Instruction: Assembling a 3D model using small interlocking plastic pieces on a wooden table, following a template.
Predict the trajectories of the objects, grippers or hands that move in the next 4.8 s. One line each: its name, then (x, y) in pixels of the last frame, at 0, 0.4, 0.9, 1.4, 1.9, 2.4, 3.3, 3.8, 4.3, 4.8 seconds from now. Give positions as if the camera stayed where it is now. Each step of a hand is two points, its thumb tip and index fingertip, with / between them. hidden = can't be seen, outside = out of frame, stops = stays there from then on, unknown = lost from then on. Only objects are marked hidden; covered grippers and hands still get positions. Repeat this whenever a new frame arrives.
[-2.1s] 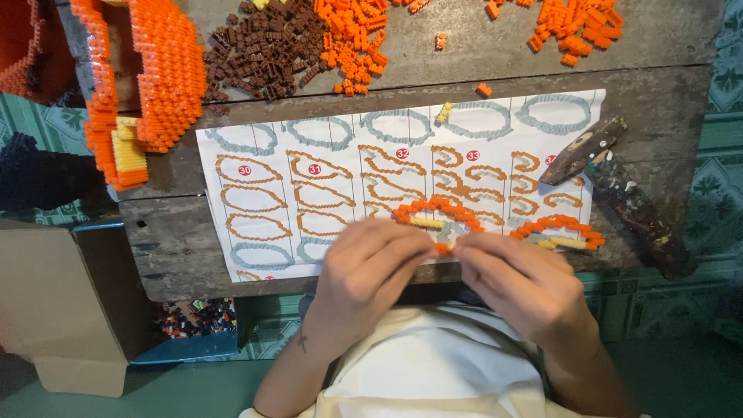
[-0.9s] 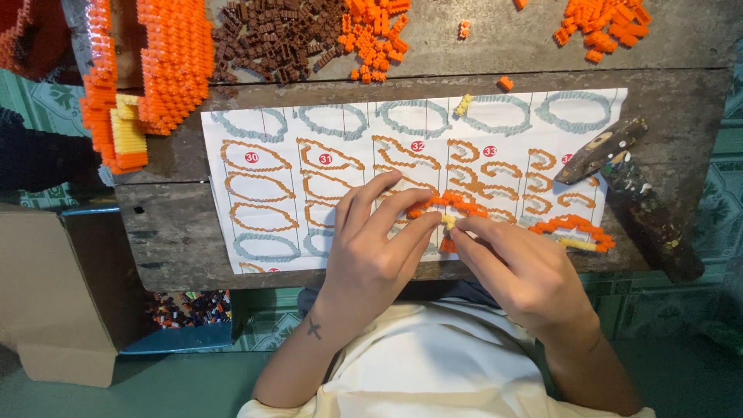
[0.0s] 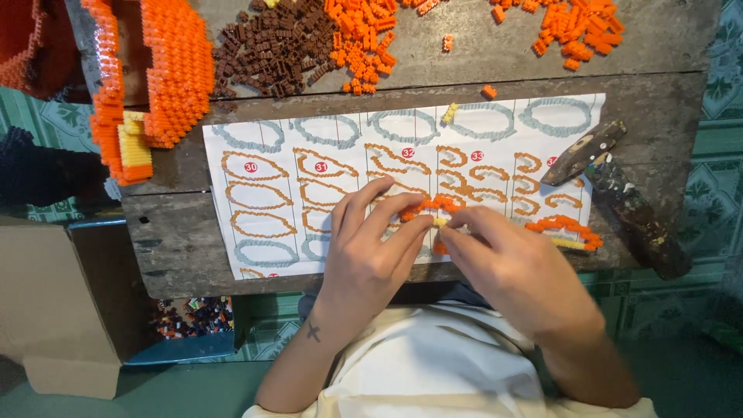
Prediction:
thin orange and yellow brick layer: (488, 225) (489, 242) (487, 241) (495, 247) (510, 209) stops
left hand: (421, 223)/(428, 219) (422, 226)/(425, 220) (437, 232)/(432, 187) (443, 242)/(447, 217) (437, 246)/(429, 222) (443, 248)/(433, 227) stops
right hand: (451, 242)/(450, 232) (473, 137)/(447, 120) (493, 225)/(491, 229) (491, 259)/(502, 248) (478, 246)/(475, 239) (473, 241)/(474, 238) stops

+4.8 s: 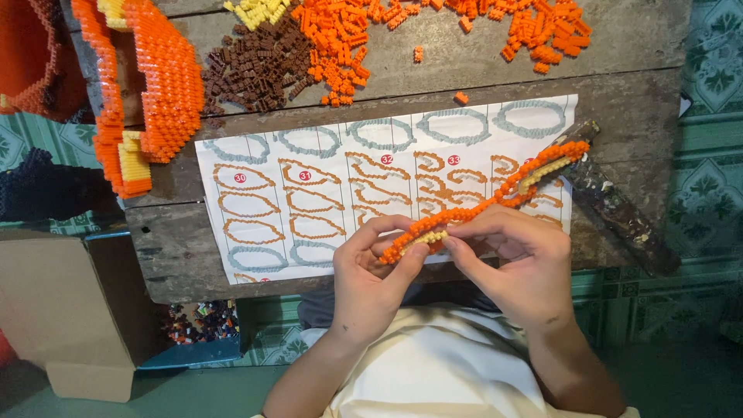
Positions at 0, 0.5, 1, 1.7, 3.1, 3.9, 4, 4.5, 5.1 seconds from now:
thin orange and yellow brick layer: (486, 208) (484, 204) (472, 198) (458, 198) (426, 230) (428, 231) (427, 231) (428, 233) (437, 253)
left hand: (423, 247)/(415, 229) (418, 239)/(410, 217) (424, 250)/(397, 202) (415, 249)/(389, 206) (376, 243)/(338, 197) (416, 263)/(390, 215) (412, 260)/(390, 215) (411, 260)/(387, 208) (177, 164)/(18, 93)
right hand: (448, 240)/(451, 236) (449, 238)/(444, 228) (440, 230)/(435, 221) (428, 226)/(423, 217) (464, 242)/(470, 198) (459, 248)/(462, 222) (460, 246)/(461, 221) (479, 252)/(484, 217) (494, 280)/(508, 234)

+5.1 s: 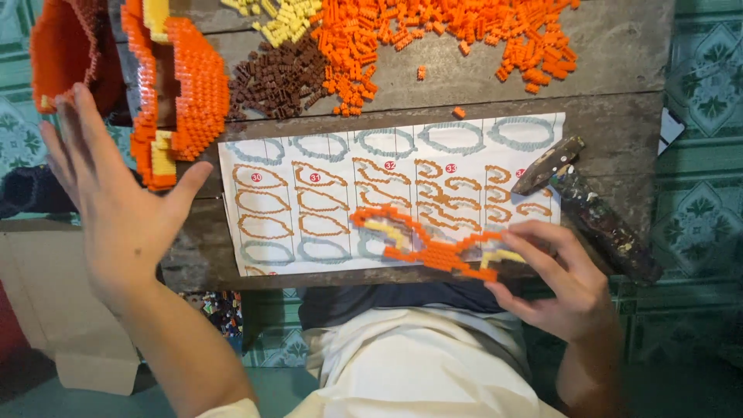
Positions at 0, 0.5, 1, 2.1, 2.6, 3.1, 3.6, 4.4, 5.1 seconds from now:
thin orange and yellow brick layer: (439, 253) (459, 253) (461, 235) (591, 300) (574, 294) (533, 272) (420, 234) (425, 252) (429, 255)
thick orange and yellow brick assembly: (176, 91) (174, 84) (163, 114) (345, 246) (428, 241) (419, 237) (431, 224) (423, 241) (427, 244)
left hand: (205, 162)/(79, 92) (194, 151)/(137, 111) (136, 166)/(97, 141) (302, 272)/(292, 239) (372, 251)/(364, 228) (349, 244)/(332, 212) (338, 241)/(333, 218) (340, 242)/(337, 227) (341, 242)/(339, 225)
right hand: (491, 281)/(505, 237) (516, 279)/(521, 249) (409, 261)/(405, 224) (533, 287)/(512, 289) (505, 286)/(490, 285) (437, 265)/(435, 261) (336, 251)/(336, 234) (499, 244)/(496, 222) (505, 247)/(504, 217)

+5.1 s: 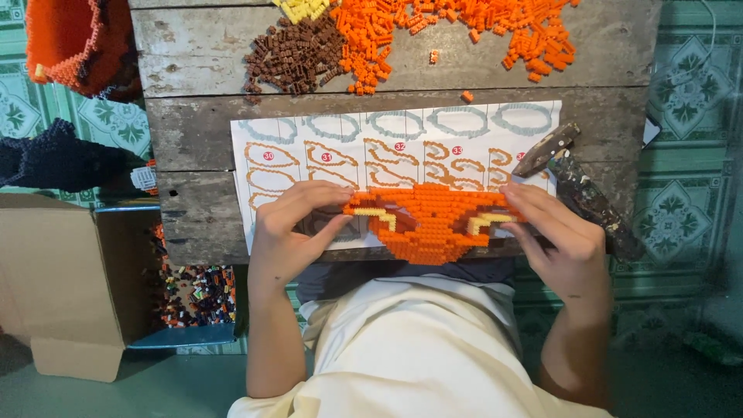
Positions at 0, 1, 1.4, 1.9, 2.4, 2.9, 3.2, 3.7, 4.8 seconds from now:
thin orange and yellow brick layer: (434, 229) (445, 221) (471, 247) (476, 255) (475, 260) (476, 268) (475, 268) (486, 270) (456, 265)
thick orange and yellow brick assembly: (433, 218) (442, 206) (468, 222) (474, 232) (472, 240) (474, 249) (469, 249) (472, 250) (450, 246)
left hand: (350, 215)/(349, 198) (356, 210)/(356, 183) (382, 246)/(381, 191) (396, 264)/(385, 216) (423, 290)/(414, 228) (440, 319)/(423, 236) (441, 294)/(418, 243) (438, 302)/(400, 238) (423, 290)/(382, 223)
right hand: (504, 224)/(506, 194) (522, 205)/(528, 194) (562, 233)/(580, 232) (562, 233)/(578, 235) (560, 240)/(578, 239) (554, 243)/(581, 250) (558, 246)/(575, 251) (563, 270)/(583, 218) (504, 286)/(564, 201)

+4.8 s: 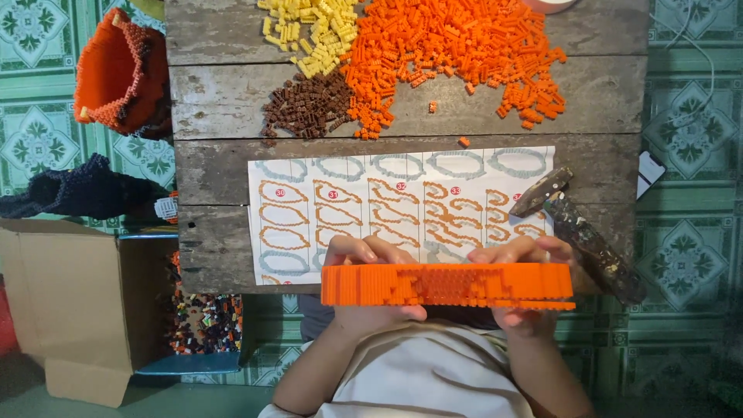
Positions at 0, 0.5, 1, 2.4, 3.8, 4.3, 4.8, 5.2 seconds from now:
thin orange and yellow brick layer: (453, 302) (452, 307) (452, 313) stops
thick orange and yellow brick assembly: (447, 282) (448, 288) (448, 295) stops
left hand: (419, 325)/(380, 259) (404, 333)/(384, 270) (425, 327)/(401, 270) (413, 325)/(403, 279) (416, 331)/(404, 280) (413, 326)/(400, 265) (414, 325)/(385, 266) (391, 285)/(383, 278)
right hand: (503, 324)/(559, 241) (477, 321)/(516, 261) (474, 330)/(528, 271) (472, 328)/(525, 277) (471, 346)/(495, 289) (467, 332)/(501, 282) (466, 323)/(510, 282) (469, 319)/(523, 288)

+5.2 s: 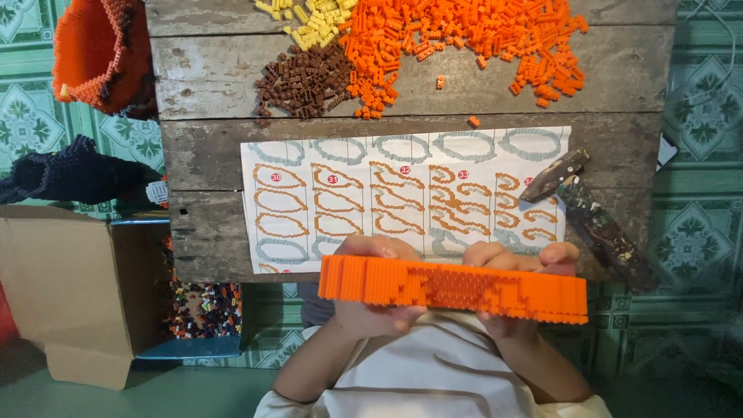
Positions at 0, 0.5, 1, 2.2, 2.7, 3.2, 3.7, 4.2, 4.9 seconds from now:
thin orange and yellow brick layer: (453, 308) (454, 301) (456, 304) (465, 313) (468, 310) (465, 310) (462, 306) (462, 303) (428, 277)
thick orange and yellow brick assembly: (453, 286) (452, 281) (454, 284) (462, 293) (467, 289) (464, 291) (460, 287) (460, 282) (428, 254)
left hand: (392, 275)/(384, 267) (417, 319)/(389, 258) (426, 324)/(387, 269) (430, 326)/(390, 277) (435, 316)/(392, 272) (428, 321)/(389, 274) (427, 310)/(386, 269) (423, 308)/(381, 266) (380, 271)/(352, 223)
right hand: (475, 311)/(532, 278) (497, 316)/(528, 263) (496, 318)/(528, 262) (502, 315)/(532, 271) (502, 312)/(533, 268) (529, 329)/(537, 269) (564, 340)/(537, 263) (563, 325)/(545, 258) (560, 313)/(527, 236)

